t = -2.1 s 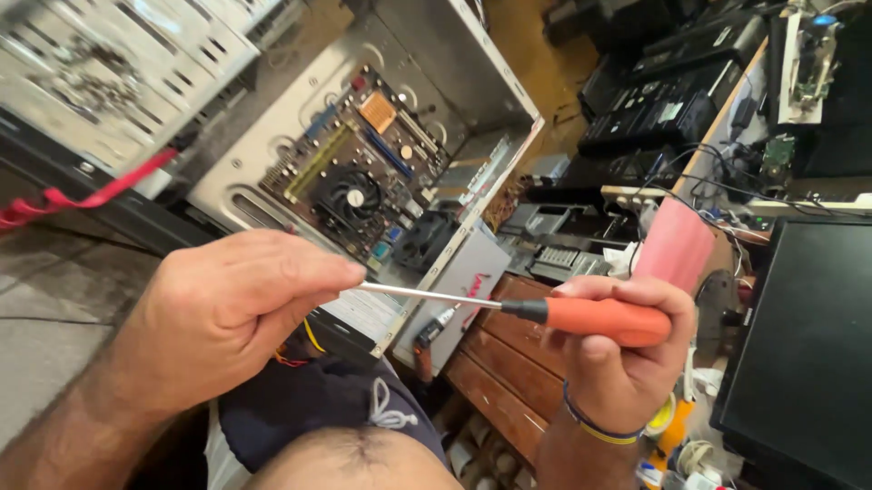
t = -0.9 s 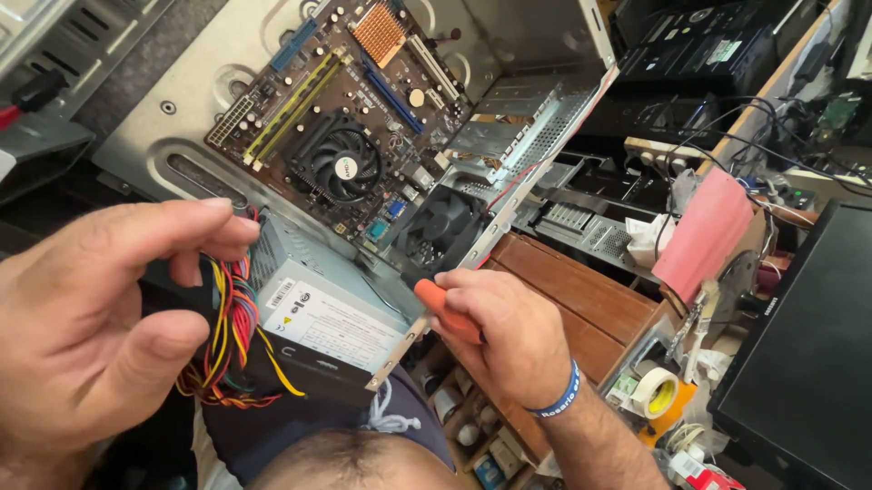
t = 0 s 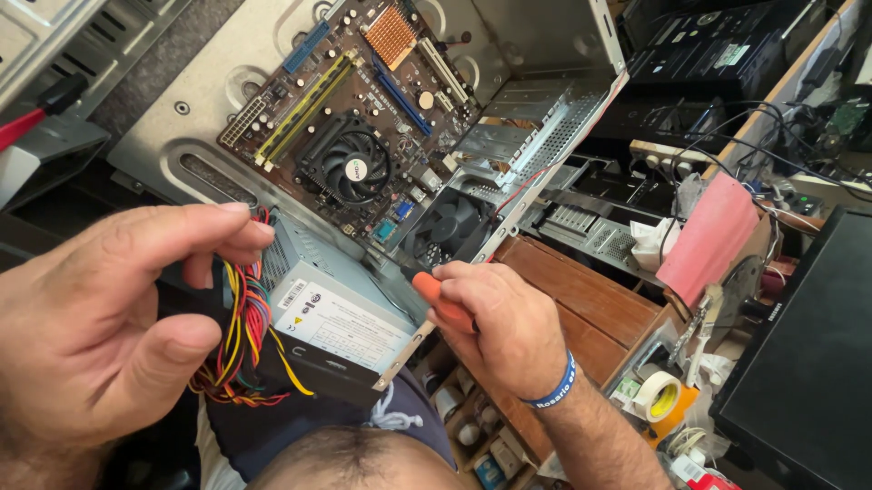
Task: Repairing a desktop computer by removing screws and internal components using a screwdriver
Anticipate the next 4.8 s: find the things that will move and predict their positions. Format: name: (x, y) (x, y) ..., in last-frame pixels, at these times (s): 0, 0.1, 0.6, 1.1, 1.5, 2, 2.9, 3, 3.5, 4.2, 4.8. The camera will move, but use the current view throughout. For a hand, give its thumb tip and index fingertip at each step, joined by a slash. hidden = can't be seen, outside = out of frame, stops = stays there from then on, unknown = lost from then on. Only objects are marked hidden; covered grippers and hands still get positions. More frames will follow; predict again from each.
orange-handled screwdriver: (426, 286) (424, 286) (410, 297) (405, 310) (411, 309) (410, 319) (406, 316) (400, 316) (407, 315) (750, 377) (526, 277)
left hand: (201, 328)/(233, 211) (196, 331)/(230, 212) (292, 274)/(301, 241) (398, 317)/(384, 315) (402, 319)/(379, 315) (399, 329)/(380, 318) (400, 322)/(379, 316) (401, 318)/(381, 317) (400, 308)/(388, 313) outside outside
right hand: (436, 309)/(446, 288) (432, 310)/(445, 291) (400, 340)/(449, 311) (397, 365)/(423, 294) (385, 380)/(459, 337) (392, 372)/(452, 355) (394, 370)/(447, 352) (416, 357)/(411, 332) (396, 348)/(446, 347) (800, 367)/(781, 337) (497, 280)/(514, 273)

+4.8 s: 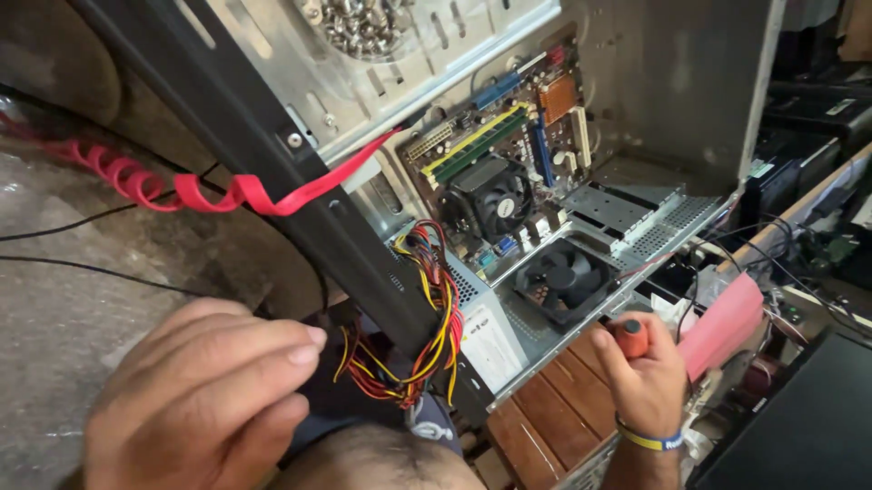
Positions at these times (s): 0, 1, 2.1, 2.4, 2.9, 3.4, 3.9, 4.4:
orange-handled screwdriver: (627, 336) (597, 308) (612, 319) (621, 319) (655, 324) outside outside outside
left hand: (300, 402)/(306, 356) (482, 130)/(494, 116) (373, 187)/outside (386, 187)/outside (390, 206)/outside (365, 191)/outside (374, 216)/outside (393, 195)/outside
right hand: (598, 332)/(612, 330) (566, 310)/(586, 295) (584, 315)/(601, 311) (593, 315)/(610, 311) (618, 317)/(639, 315) outside outside outside/(849, 387)

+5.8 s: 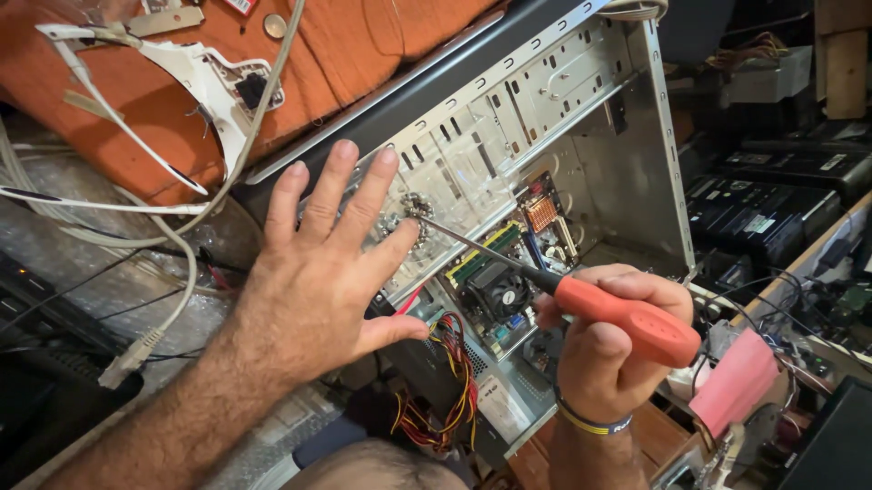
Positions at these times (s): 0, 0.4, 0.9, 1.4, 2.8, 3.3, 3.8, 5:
orange-handled screwdriver: (567, 293) (589, 306) (679, 367) outside (678, 459) (619, 447) (522, 379) (502, 357)
small silver screw: hidden hidden (425, 254) (483, 351) (542, 438) hidden hidden hidden
left hand: (428, 341)/(410, 230) (439, 330)/(409, 243) (449, 272)/(436, 241) (486, 353)/(476, 342) (563, 456)/(554, 442) (465, 445)/(462, 406) (503, 465)/(493, 372) (506, 467)/(490, 356)
right hand: (612, 331)/(620, 291) (649, 354)/(641, 303) (797, 455)/(742, 353) outside/(823, 482) outside/(728, 453) (644, 488)/(684, 475) (523, 410)/(550, 396) (496, 382)/(525, 370)

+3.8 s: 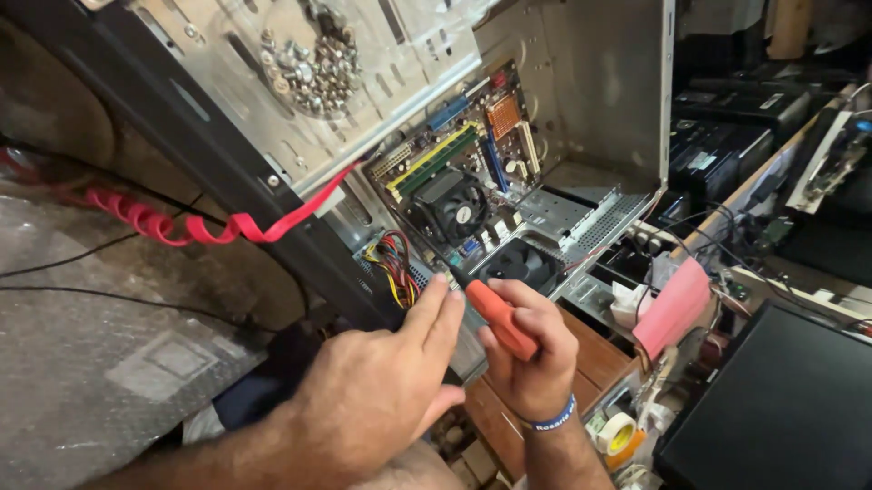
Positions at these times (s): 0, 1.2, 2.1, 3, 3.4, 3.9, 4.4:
orange-handled screwdriver: (485, 299) (447, 254) (444, 254) (456, 260) (455, 279) (512, 349) (512, 349)
left hand: (459, 401)/(450, 293) (463, 403)/(445, 274) (463, 399)/(443, 270) (449, 395)/(451, 302) (445, 289)/(447, 278) (444, 265)/(447, 260) (456, 284)/(439, 265)
right hand: (485, 336)/(519, 318) (453, 305)/(490, 287) (449, 302)/(486, 286) (483, 291)/(517, 291) (469, 288)/(505, 273) (482, 299)/(488, 271) (447, 296)/(505, 288)

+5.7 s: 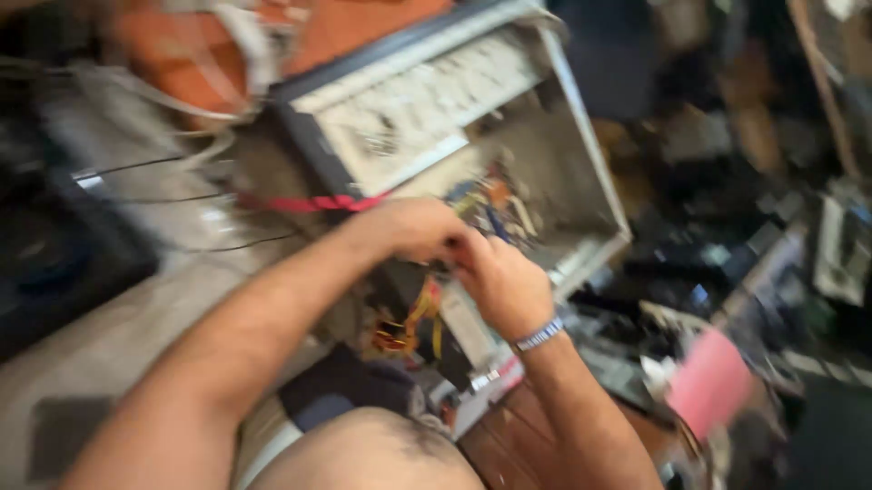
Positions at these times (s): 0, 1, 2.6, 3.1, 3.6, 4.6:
orange-handled screwdriver: (456, 242) (512, 247) (172, 323) stops
grey Kingston SSD: (68, 433) (68, 433) hidden hidden hidden (411, 294)
left hand: (455, 257)/(463, 254) (489, 262)/(484, 254) unknown
right hand: (457, 275)/(461, 236) (524, 268)/(548, 243) (512, 424)/(505, 388) (544, 404)/(538, 376) (542, 403)/(533, 373) (487, 358)/(473, 336)

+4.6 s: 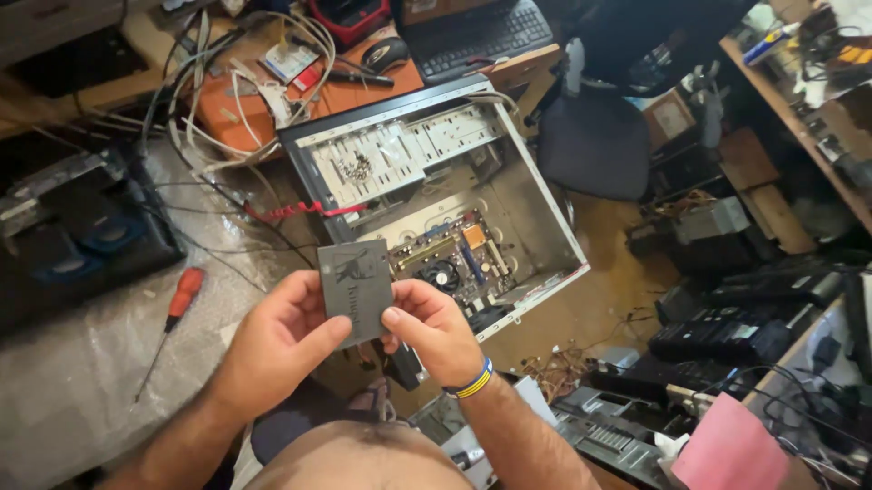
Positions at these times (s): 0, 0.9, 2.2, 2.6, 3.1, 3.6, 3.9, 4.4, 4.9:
grey Kingston SSD: (357, 291) (259, 232) (256, 243) (268, 244) (307, 203) (302, 211) (294, 223) (290, 228) (284, 216)
small silver screw: hidden hidden hidden (461, 148) (409, 163) (334, 186) (322, 187) (295, 181) hidden
left hand: (345, 322)/(349, 289) (247, 175)/(294, 174) (259, 181)/(299, 184) (273, 192)/(306, 183) (298, 167)/(313, 161) (299, 191)/(268, 174) (297, 222)/(285, 192) stops
right hand: (384, 315)/(379, 301) (449, 187)/(450, 182) (463, 138)/(463, 143) (460, 151)/(458, 152) (374, 171)/(382, 165) (338, 186)/(346, 177) (323, 188)/(335, 181) (295, 182)/(306, 180) (296, 191)/(309, 181)

